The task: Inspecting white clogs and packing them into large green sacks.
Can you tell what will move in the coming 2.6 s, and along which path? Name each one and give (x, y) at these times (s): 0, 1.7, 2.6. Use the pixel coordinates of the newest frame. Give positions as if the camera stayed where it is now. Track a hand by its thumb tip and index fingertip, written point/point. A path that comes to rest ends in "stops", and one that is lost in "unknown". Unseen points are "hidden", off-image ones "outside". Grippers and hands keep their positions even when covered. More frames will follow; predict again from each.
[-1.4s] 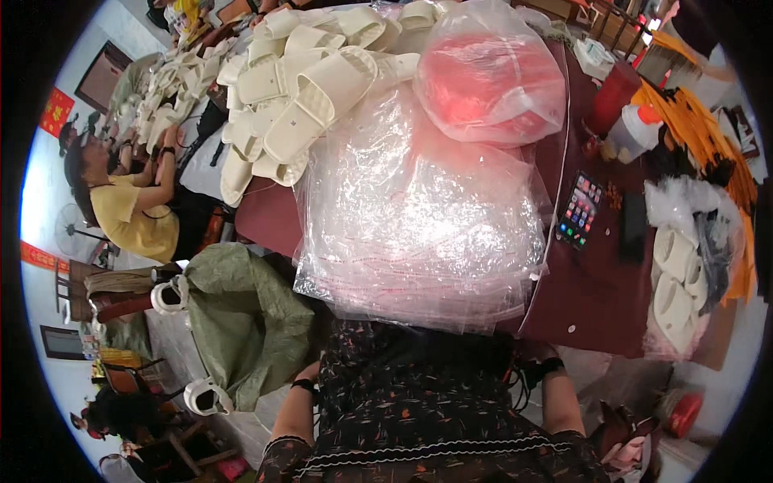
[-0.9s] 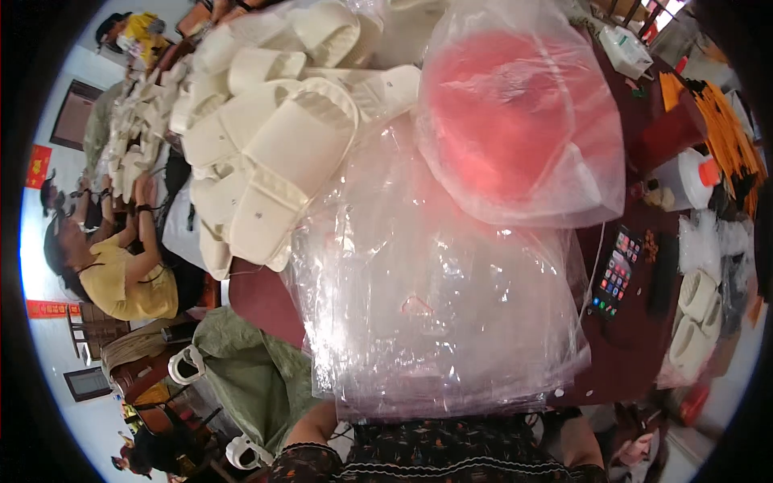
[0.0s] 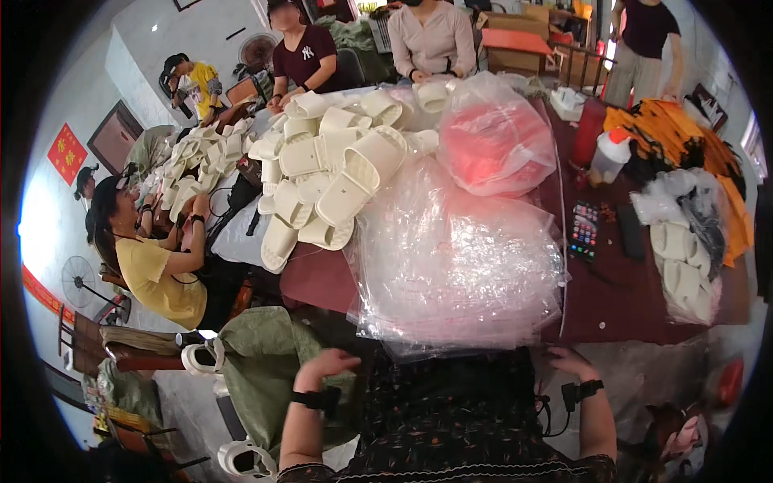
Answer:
white slide sandal: (361, 175) (361, 175) (331, 147)
left hand: (359, 363)/(349, 362) (331, 238)/(313, 214) (306, 157)/(317, 157)
right hand: (545, 359)/(544, 352) (503, 235)/(496, 203) (476, 311)/(483, 287)

